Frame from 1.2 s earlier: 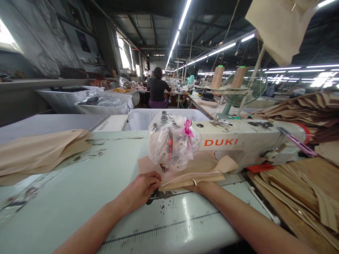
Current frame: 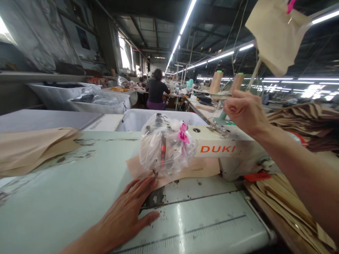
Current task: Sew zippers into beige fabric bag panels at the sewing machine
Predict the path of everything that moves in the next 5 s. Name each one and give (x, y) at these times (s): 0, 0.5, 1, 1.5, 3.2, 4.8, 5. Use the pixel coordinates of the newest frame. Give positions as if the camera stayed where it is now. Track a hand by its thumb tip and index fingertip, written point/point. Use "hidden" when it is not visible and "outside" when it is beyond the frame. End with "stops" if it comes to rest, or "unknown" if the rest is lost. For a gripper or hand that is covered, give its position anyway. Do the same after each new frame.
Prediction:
beige fabric bag panel: (177, 171) (178, 172) (178, 173) (179, 169) outside (194, 218) (190, 208)
beige zipper with metal pull: (185, 171) (185, 172) (184, 172) hidden outside (157, 223) (157, 213)
left hand: (154, 213)/(158, 181) (155, 215)/(158, 182) (155, 214)/(160, 186) (155, 209)/(160, 181) outside (156, 234)/(161, 200) (155, 229)/(160, 195)

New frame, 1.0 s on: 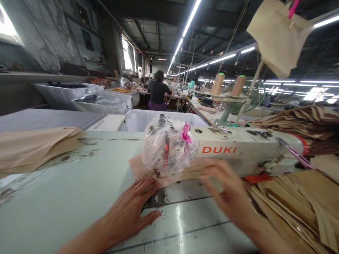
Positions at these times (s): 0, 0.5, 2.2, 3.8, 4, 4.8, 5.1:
beige fabric bag panel: (179, 173) (180, 169) outside (195, 216) (191, 207) (190, 204) (190, 214)
beige zipper with metal pull: (185, 171) hidden outside (159, 221) (158, 211) (157, 203) (158, 207)
left hand: (157, 212)/(162, 184) (157, 208)/(162, 180) outside (158, 231)/(163, 199) (156, 227)/(161, 194) (155, 229)/(161, 194) outside/(165, 220)
right hand: (191, 185)/(185, 182) (166, 185)/(159, 178) outside unknown

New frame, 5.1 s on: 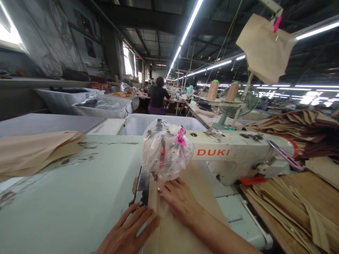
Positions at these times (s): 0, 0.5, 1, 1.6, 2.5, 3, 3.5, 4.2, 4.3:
beige fabric bag panel: (186, 215) (182, 210) (183, 213) (185, 194) (181, 184) (180, 184) (183, 185) (183, 221) (184, 219)
beige zipper with metal pull: (156, 208) (155, 200) (156, 203) (154, 190) hidden hidden hidden (177, 177) (179, 177)
left hand: outside/(162, 220) (156, 241)/(160, 210) (150, 243)/(161, 221) (149, 233)/(162, 208) (152, 208)/(161, 183) (156, 208)/(162, 181) (155, 203)/(162, 181) (151, 215)/(159, 187) (151, 217)/(160, 187)
right hand: (163, 196)/(159, 193) (163, 186)/(159, 186) (159, 172)/(157, 164) (166, 203)/(156, 194) (167, 186)/(157, 180) (170, 186)/(160, 177) (168, 186)/(161, 175) (164, 196)/(160, 180) (165, 195)/(160, 180)

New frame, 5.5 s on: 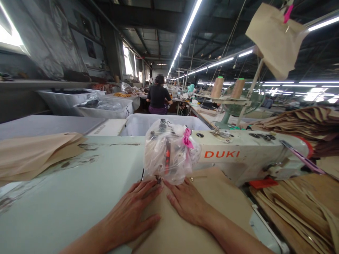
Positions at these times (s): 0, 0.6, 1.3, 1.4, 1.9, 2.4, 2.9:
beige fabric bag panel: (191, 220) (195, 226) (181, 238) (178, 242) (185, 241) (180, 242) (186, 241)
beige zipper with metal pull: (181, 181) (178, 187) (175, 193) (170, 194) (175, 192) (175, 194) (174, 195)
small thread snips: hidden hidden (251, 166) (191, 198) (151, 202) (178, 202) (149, 205)
left hand: (158, 216)/(164, 187) (154, 218)/(162, 191) (139, 204)/(145, 207) (140, 204)/(145, 207) (138, 206)/(145, 206) (134, 210)/(141, 209) (138, 210)/(142, 207)
right hand: (169, 197)/(163, 181) (177, 194)/(174, 186) (250, 174)/(254, 183) (198, 198)/(203, 203) (150, 209)/(156, 205) (174, 212)/(179, 210) (148, 211)/(154, 208)

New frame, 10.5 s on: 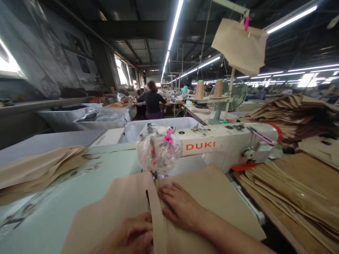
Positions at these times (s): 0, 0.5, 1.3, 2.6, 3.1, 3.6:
beige fabric bag panel: (204, 208) (206, 206) (200, 217) (196, 196) (200, 204) (206, 214)
beige zipper with metal pull: (164, 229) (162, 218) (160, 229) (160, 208) (161, 218) (161, 228)
beige fabric panel with slot: (121, 215) (130, 219) (125, 234) (126, 206) (124, 212) (116, 251)
left hand: (151, 226)/(147, 243) (156, 201)/(160, 187) (155, 204)/(157, 186) (156, 206)/(156, 182) (154, 211)/(158, 187) unknown
right hand: (161, 213)/(155, 194) (165, 215)/(154, 200) (162, 218)/(154, 199) (162, 189)/(156, 180) (166, 194)/(158, 182) outside

